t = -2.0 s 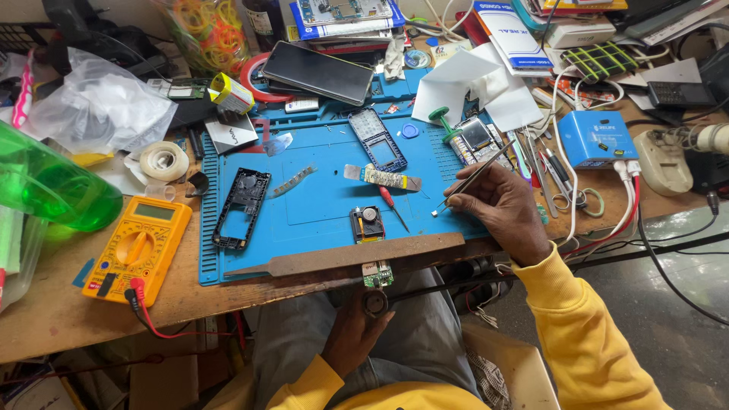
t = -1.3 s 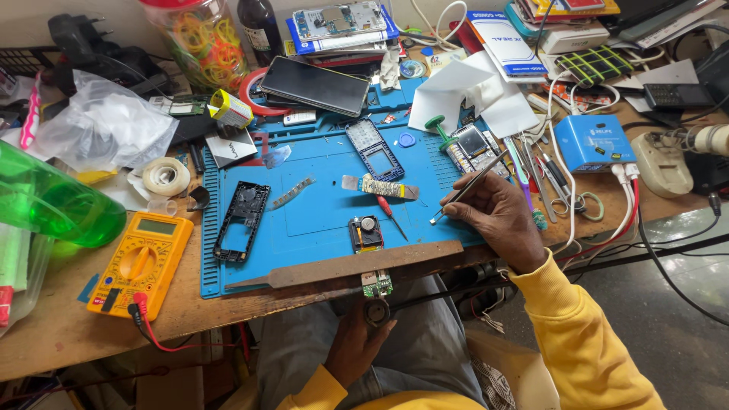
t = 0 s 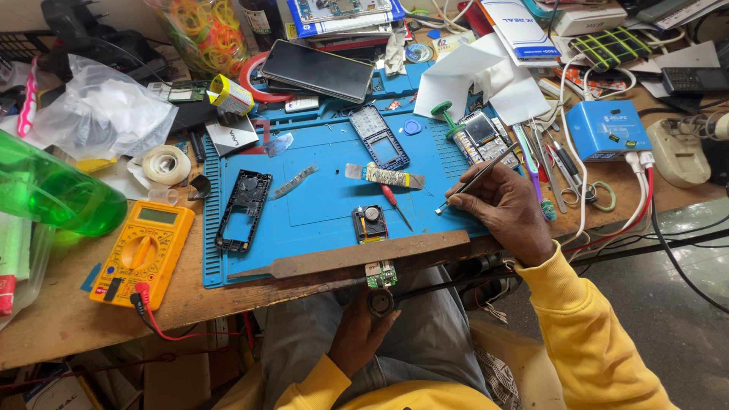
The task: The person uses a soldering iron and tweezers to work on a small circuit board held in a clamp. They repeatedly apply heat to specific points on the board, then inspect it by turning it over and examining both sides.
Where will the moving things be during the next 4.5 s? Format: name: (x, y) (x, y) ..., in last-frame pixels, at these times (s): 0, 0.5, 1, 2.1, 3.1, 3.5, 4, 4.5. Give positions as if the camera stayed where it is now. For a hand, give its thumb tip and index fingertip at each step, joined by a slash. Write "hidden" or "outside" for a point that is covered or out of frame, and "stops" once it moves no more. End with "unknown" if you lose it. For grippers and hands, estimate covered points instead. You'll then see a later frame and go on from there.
metal tweezers: (480, 175) (483, 177) (504, 182) (471, 259) (458, 267) (452, 268) (448, 270) (442, 270)
small silver charging connector: (439, 211) (440, 212) (438, 206) (404, 266) (391, 273) (388, 274) (384, 274) (381, 274)
hot air soldering handpiece: (379, 302) (379, 302) (384, 295) (384, 288) stops
left hand: (398, 314)/(386, 302) (397, 314)/(385, 300) (401, 307)/(388, 281) (398, 301)/(382, 276) (397, 297)/(382, 275) stops
right hand: (457, 199)/(464, 180) (461, 200)/(468, 182) (464, 195)/(486, 182) (431, 265)/(450, 249) (418, 276)/(434, 259) (413, 277)/(429, 260) (408, 277)/(423, 261) (403, 277)/(418, 261)

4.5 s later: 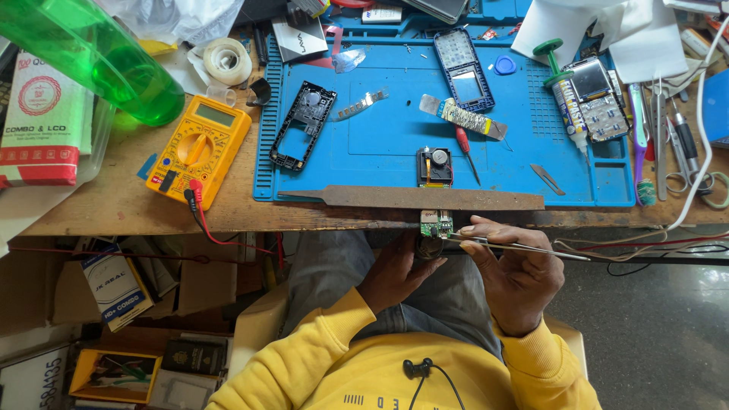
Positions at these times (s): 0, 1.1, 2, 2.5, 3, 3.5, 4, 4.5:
metal tweezers: (516, 248) (541, 237) (533, 239) (528, 240) (537, 240) stops
small silver charging connector: (442, 236) (459, 233) stops
right hand: (467, 245)/(491, 233) (492, 235)/(518, 226) (484, 237)/(513, 226) (480, 240)/(506, 228) (489, 238)/(515, 227) stops

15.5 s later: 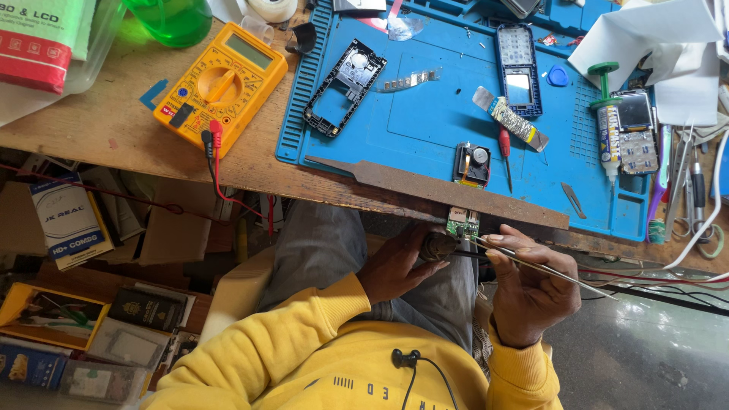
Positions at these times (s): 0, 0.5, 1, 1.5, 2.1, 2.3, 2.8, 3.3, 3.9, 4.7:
metal tweezers: (542, 268) (542, 266) (544, 266) (543, 265) (549, 264) (565, 263) (573, 257) (556, 260) (552, 261) (547, 260)
right hand: (497, 251)/(525, 251) (494, 248)/(522, 250) (496, 251)/(526, 247) (493, 249)/(523, 247) (497, 247)/(526, 245) (508, 249)/(542, 247) (526, 244)/(552, 243) (504, 247)/(535, 243) (500, 246)/(530, 244) (496, 245)/(526, 243)

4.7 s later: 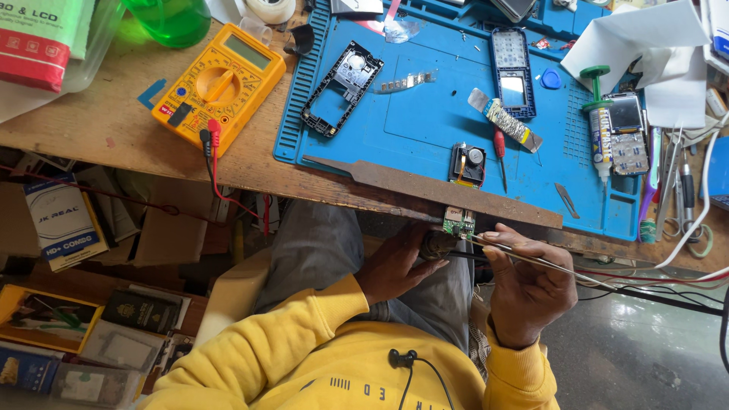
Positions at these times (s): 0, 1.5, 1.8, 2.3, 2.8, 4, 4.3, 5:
metal tweezers: (540, 263) (533, 265) (534, 264) (538, 263) (534, 263) (546, 251) stops

